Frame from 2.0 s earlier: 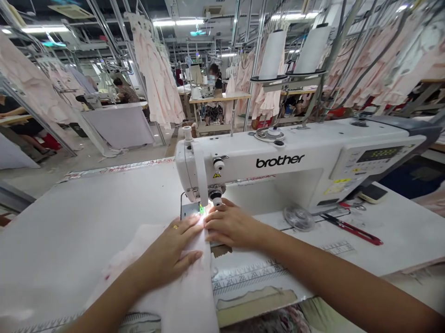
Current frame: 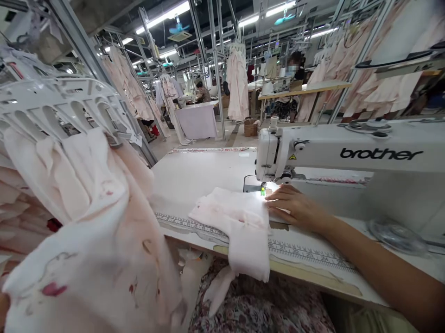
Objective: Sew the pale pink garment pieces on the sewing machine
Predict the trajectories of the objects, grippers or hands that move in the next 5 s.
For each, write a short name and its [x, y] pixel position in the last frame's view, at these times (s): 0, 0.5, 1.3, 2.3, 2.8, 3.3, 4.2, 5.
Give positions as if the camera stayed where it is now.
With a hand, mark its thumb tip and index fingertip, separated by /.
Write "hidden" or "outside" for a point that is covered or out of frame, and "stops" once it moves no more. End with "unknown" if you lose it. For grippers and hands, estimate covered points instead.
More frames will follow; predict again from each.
small pale pink fabric piece: [240, 222] [249, 208] hidden hidden hidden hidden hidden hidden
large pale pink printed garment: hidden hidden [194, 193] [212, 181] [213, 179] [220, 178] [219, 181] [219, 182]
right hand: [271, 209]/[263, 207] [272, 206]/[265, 204] [291, 226]/[296, 233] [273, 240]/[252, 206] [268, 206]/[263, 207] [269, 214]/[272, 215] [269, 207]/[266, 206] [270, 206]/[269, 200]

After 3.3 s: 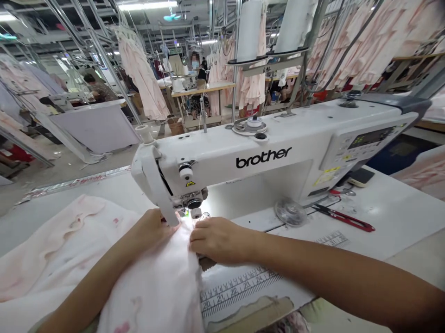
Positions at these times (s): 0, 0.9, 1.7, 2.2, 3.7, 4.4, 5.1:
large pale pink printed garment: [83, 259] [87, 263] [89, 263] [85, 263] [91, 270] [91, 270] [93, 266]
right hand: [194, 255]/[199, 252] [192, 246]/[190, 243] [193, 244]/[192, 232] [198, 273]/[209, 254] [199, 268]/[199, 273] [205, 309]/[211, 296] [194, 260]/[182, 257]

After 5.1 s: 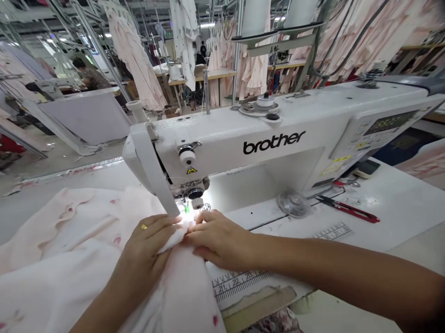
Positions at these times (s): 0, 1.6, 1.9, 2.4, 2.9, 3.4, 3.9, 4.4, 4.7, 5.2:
large pale pink printed garment: [87, 259] [106, 249] [104, 250] [83, 258] [57, 302] [23, 304] [5, 310] outside outside outside
left hand: [169, 237]/[184, 230] [182, 234]/[191, 235] [181, 243]/[195, 235] [174, 228]/[189, 217] [167, 265]/[177, 231] [142, 263]/[158, 231] [105, 321]/[115, 295] outside outside outside
right hand: [195, 251]/[182, 248] [206, 249]/[210, 252] [199, 236]/[201, 232] [197, 232]/[193, 217] [250, 312]/[240, 297] outside outside outside outside outside

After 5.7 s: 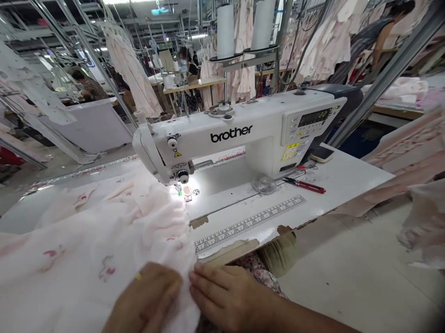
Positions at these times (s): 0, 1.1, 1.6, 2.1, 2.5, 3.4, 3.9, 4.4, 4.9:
large pale pink printed garment: [94, 254] [110, 214] [111, 212] [106, 211] [110, 215] [110, 213] [106, 214] [104, 218] [106, 213]
left hand: [174, 285]/[182, 288] [163, 213]/[185, 203] [167, 211]/[180, 204] [165, 201]/[163, 206] [164, 205]/[159, 213] [163, 195]/[165, 203] [158, 210]/[150, 222] [164, 202]/[174, 197] [171, 204]/[174, 200]
right hand: [199, 300]/[194, 288] [210, 262]/[209, 262] [201, 255]/[196, 255] [196, 235]/[197, 239] [190, 238]/[199, 238] unknown

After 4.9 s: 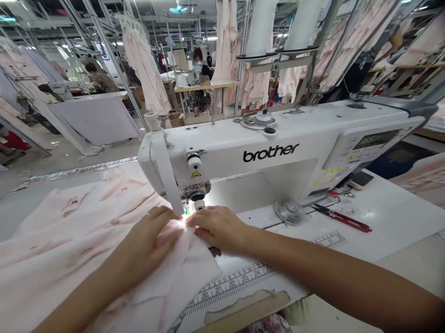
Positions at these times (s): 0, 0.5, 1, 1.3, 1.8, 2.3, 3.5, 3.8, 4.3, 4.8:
large pale pink printed garment: [94, 240] [100, 246] [103, 240] [107, 238] [110, 236] [109, 237] [97, 236] [104, 234] [102, 230] [90, 231]
left hand: [178, 229]/[181, 223] [177, 220]/[170, 238] [178, 229]/[177, 230] [187, 236]/[185, 239] [181, 241]/[193, 239] [178, 240]/[191, 232] [173, 227]/[192, 222] [177, 229]/[193, 226] [178, 227]/[192, 220] [156, 233]/[172, 222]
right hand: [195, 228]/[190, 227] [195, 229]/[194, 231] [204, 241]/[199, 244] [206, 249]/[201, 252] [207, 250]/[207, 251] [207, 251]/[212, 251] [197, 230]/[196, 221] [200, 236]/[200, 232] [200, 234]/[203, 232] [199, 273]/[195, 265]

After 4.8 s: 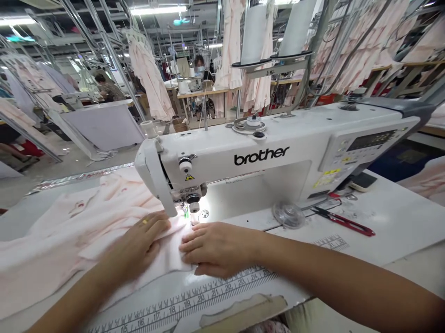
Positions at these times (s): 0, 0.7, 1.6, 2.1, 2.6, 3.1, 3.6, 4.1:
left hand: [154, 236]/[170, 225] [154, 246]/[167, 235] [178, 236]/[190, 225] [177, 239]/[187, 233] [182, 246]/[187, 249] [183, 239]/[190, 240] [182, 243]/[191, 241] [170, 232]/[188, 223]
right hand: [194, 276]/[191, 268] [196, 280]/[202, 271] [194, 277]/[195, 268] [199, 254]/[196, 249] [198, 263]/[194, 257] [199, 253]/[195, 250] [197, 243]/[189, 239] [195, 239]/[191, 229]

